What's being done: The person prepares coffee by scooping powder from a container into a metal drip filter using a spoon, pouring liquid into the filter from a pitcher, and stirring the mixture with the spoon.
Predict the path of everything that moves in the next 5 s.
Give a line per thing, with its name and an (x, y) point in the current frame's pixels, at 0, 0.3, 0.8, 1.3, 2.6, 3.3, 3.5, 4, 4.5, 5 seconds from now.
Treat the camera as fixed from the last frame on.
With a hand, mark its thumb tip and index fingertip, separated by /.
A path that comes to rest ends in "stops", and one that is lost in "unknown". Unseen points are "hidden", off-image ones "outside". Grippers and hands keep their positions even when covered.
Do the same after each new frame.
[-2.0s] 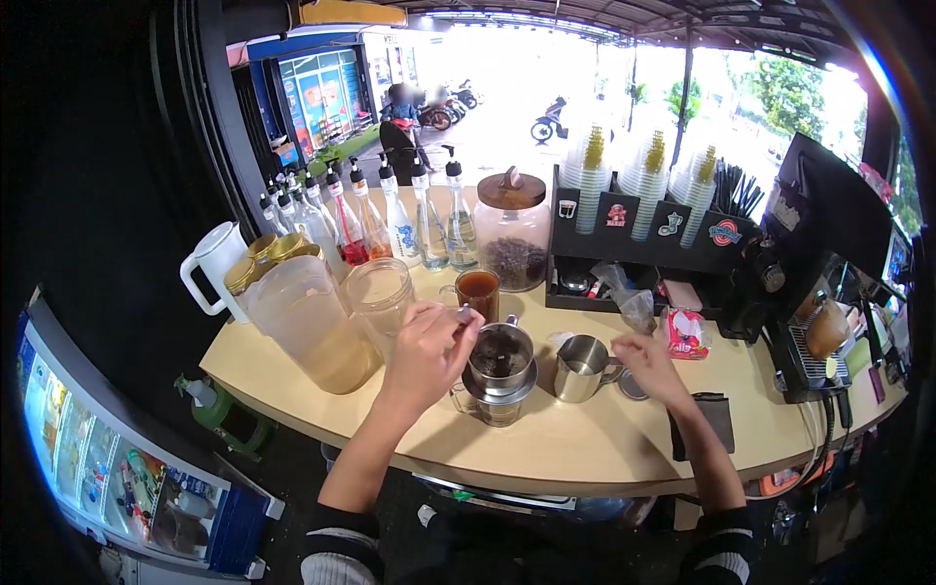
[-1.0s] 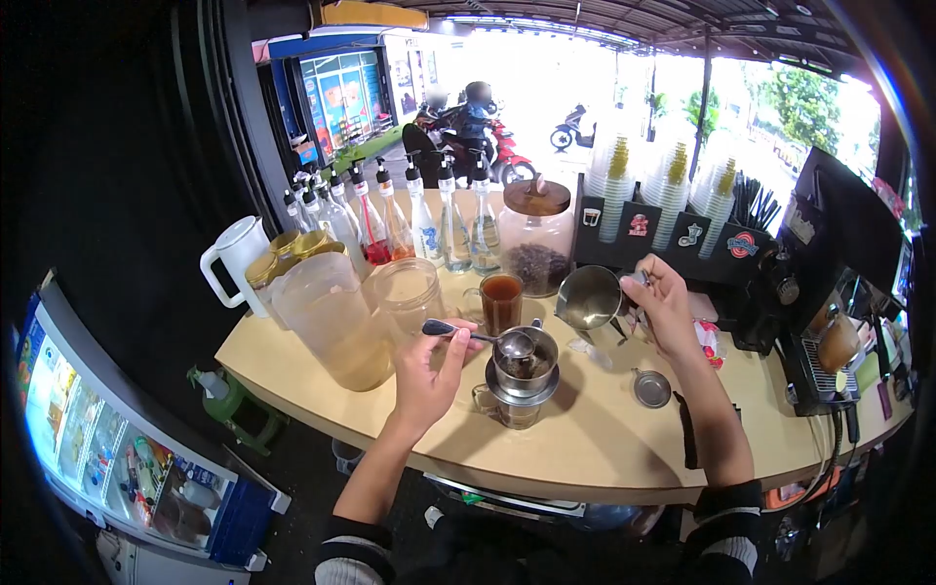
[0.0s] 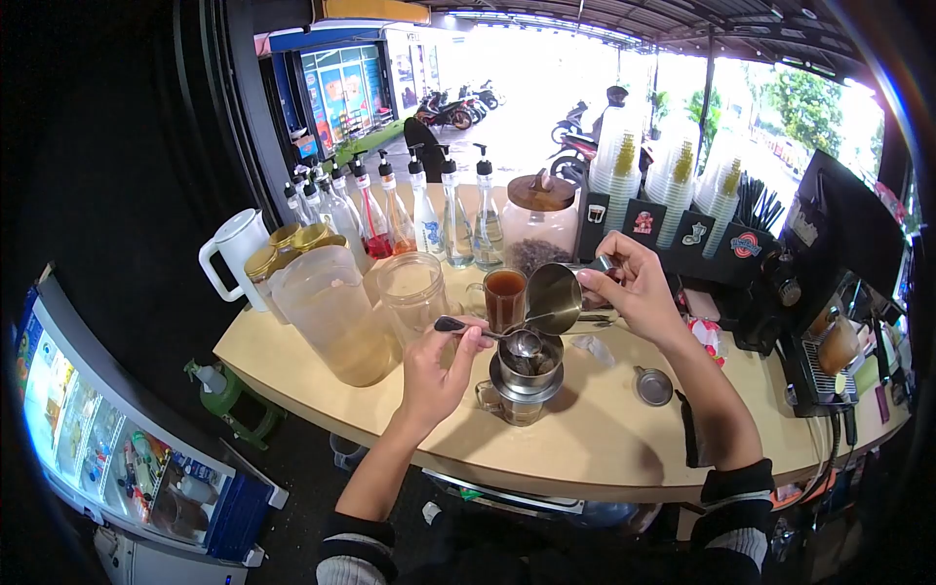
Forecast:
metal spoon: (490, 335) (484, 333) (468, 321) (459, 325) (466, 329) (468, 340) (458, 347) (461, 378) (472, 395) (477, 394)
small steel pitcher: (560, 298) (565, 300) (576, 298) (563, 291) (586, 298) (607, 364) (597, 372) (585, 374) (585, 373) (589, 364)
left hand: (473, 329)/(482, 325) (470, 329)/(475, 326) (451, 320)/(459, 315) (441, 319)/(449, 316) (449, 323)/(457, 320) (454, 341)/(459, 334) (440, 352)/(443, 342) (458, 389)/(459, 376) (467, 402)/(473, 387) (418, 368)/(393, 345)
right hand: (579, 276)/(598, 272) (585, 276)/(607, 274) (596, 277)/(620, 273) (584, 268)/(608, 266) (607, 279)/(632, 279) (635, 336)/(645, 343) (624, 350)/(633, 359) (616, 360)/(619, 373) (615, 361)/(616, 369) (642, 349)/(647, 352)

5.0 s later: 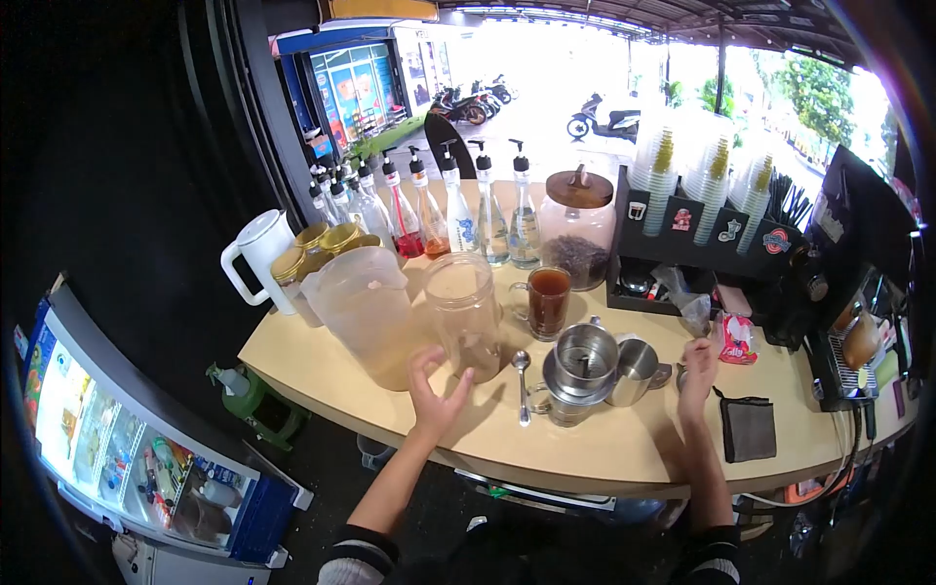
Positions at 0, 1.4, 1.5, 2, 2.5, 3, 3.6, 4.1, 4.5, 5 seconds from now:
clear plastic powder jar: (465, 314) (475, 343) (475, 343) (469, 338) (470, 337) (473, 333) (463, 309) stops
white plastic scoop: hidden hidden hidden (511, 338) (505, 336) (507, 326) (579, 316) (638, 359) (648, 349) (647, 353)
left hand: (464, 371)/(438, 349) (489, 376)/(456, 312) (486, 376)/(456, 313) (482, 375)/(452, 313) (484, 374)/(451, 311) (487, 372)/(451, 311) (491, 367)/(458, 315) stops
right hand: (684, 347)/(688, 349) (504, 364)/(504, 358) (513, 369)/(512, 362) (468, 355)/(472, 349) (472, 334)/(468, 331) (483, 328)/(479, 318) (588, 310)/(589, 299) (667, 364)/(662, 347) (676, 356)/(672, 339) (676, 360)/(672, 347)

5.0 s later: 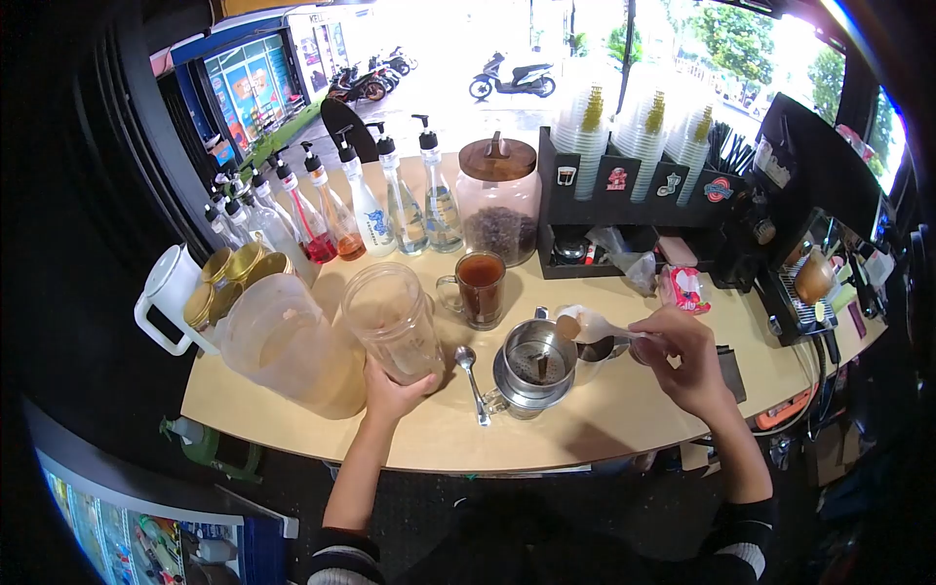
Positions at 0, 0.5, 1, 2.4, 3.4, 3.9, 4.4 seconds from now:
white plastic scoop: (600, 329) (595, 322) (576, 327) (596, 324) (396, 278) (383, 316) (383, 316)
left hand: (435, 376)/(389, 327) (435, 375)/(391, 327) (435, 377)/(396, 330) (434, 375)/(394, 329) (432, 374)/(370, 330) (420, 372)/(360, 335) (523, 393)/(492, 343)
right hand: (641, 345)/(635, 333) (628, 337)/(622, 323) (618, 345)/(605, 328) (628, 345)/(621, 326) (419, 273)/(416, 261) (571, 292)/(570, 277) (614, 334)/(610, 335)

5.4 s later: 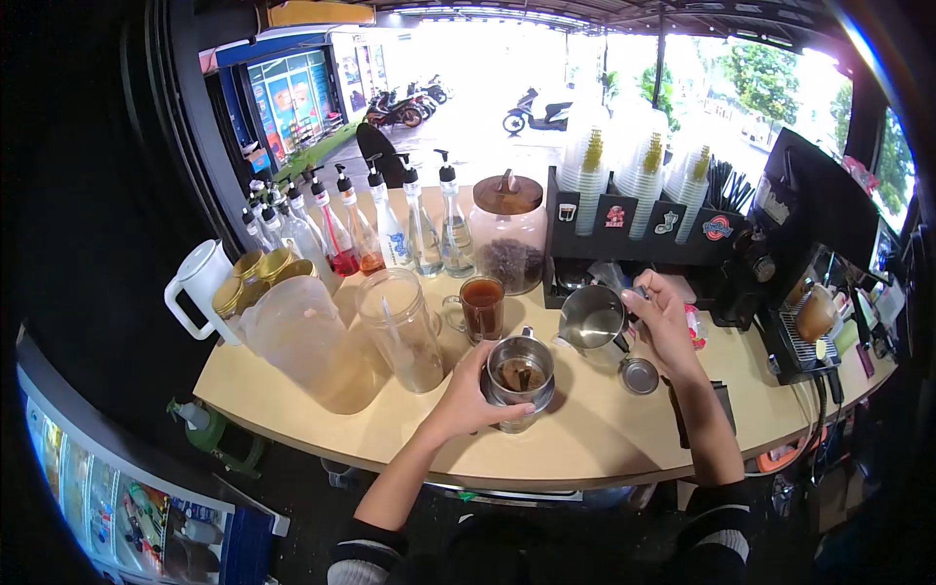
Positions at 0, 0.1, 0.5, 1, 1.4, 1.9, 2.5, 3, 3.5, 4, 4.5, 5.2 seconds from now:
metal spoon: (464, 394) (464, 394) (464, 394) (464, 394) (464, 394) (464, 394) (464, 394) (468, 396) (445, 364) (497, 325) (551, 351) (531, 371)
small steel pitcher: (592, 320) (583, 315) (556, 323) (550, 322) (554, 318) (544, 307) (572, 312) (576, 367) stops
right hand: (627, 291)/(635, 299) (618, 285)/(627, 293) (580, 291)/(603, 293) (573, 294)/(596, 291) (577, 290)/(600, 286) (567, 278)/(593, 280) (610, 285)/(624, 291) (602, 343)/(614, 351) (605, 342)/(610, 344) (524, 395)/(501, 365) (575, 359)/(577, 349) (559, 383)/(539, 366)

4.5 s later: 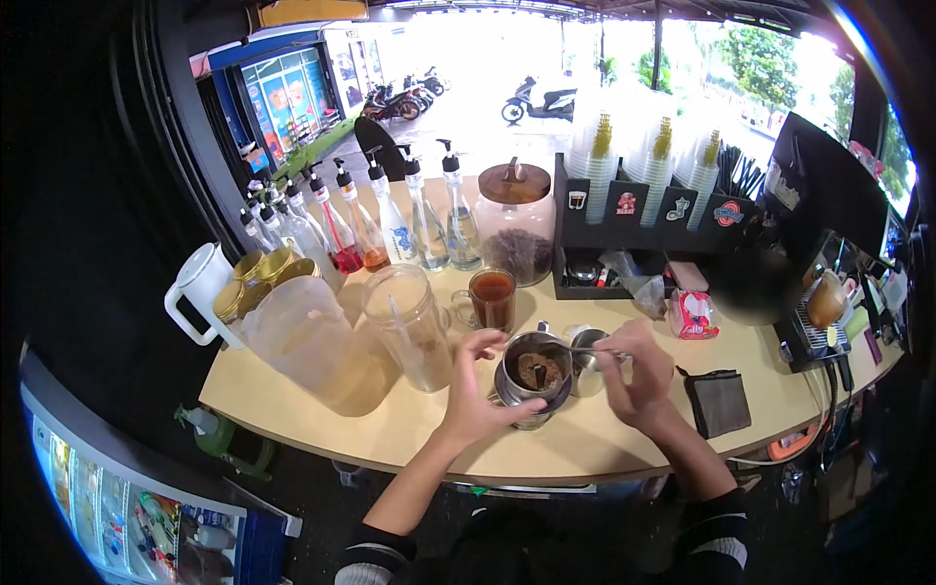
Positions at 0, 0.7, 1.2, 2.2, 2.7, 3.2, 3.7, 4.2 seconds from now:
metal spoon: (570, 348) (546, 365) (550, 377) (547, 393) (554, 377) (559, 375) (566, 360) (575, 362)
metal drip filter: (535, 370) hidden hidden (530, 363) (531, 360) (536, 361) (536, 354) (531, 349)
right hand: (596, 355)/(598, 346) (578, 380)/(558, 364) (568, 393)/(558, 375) (575, 389)/(552, 371) (584, 387)/(561, 373) (576, 383)/(571, 368) (583, 369)/(579, 361) (589, 373)/(576, 369)

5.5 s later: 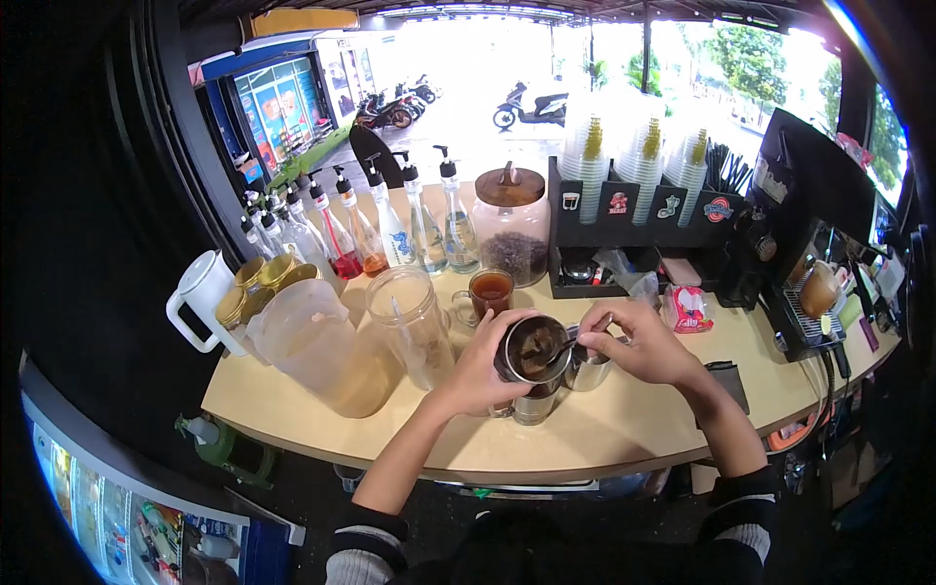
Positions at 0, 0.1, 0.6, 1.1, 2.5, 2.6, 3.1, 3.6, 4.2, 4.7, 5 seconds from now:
metal spoon: (567, 344) (568, 335) (566, 340) (566, 342) (552, 341) (556, 334) (545, 339) (553, 331) (556, 334) (556, 368) (561, 372)
metal drip filter: (535, 351) (536, 351) (539, 351) (540, 353) (539, 354) (540, 354) (538, 355) (531, 344) (527, 335) stops
left hand: (531, 386)/(534, 315) (532, 388)/(538, 316) (546, 380)/(540, 312) (539, 387)/(546, 315) (535, 390)/(541, 315) (535, 389)/(540, 314) (535, 397)/(527, 310) (545, 380)/(520, 311) (554, 359)/(503, 311) (548, 357)/(490, 307) (553, 358)/(493, 308)
right hand: (582, 340)/(583, 335) (581, 331)/(584, 330) (579, 327)/(579, 329) (565, 326)/(569, 324) (550, 331)/(558, 326) (551, 322)/(562, 316) (541, 338)/(542, 319) (561, 326)/(552, 334) (573, 337)/(571, 328) (556, 370)/(558, 357) (556, 374)/(554, 366)

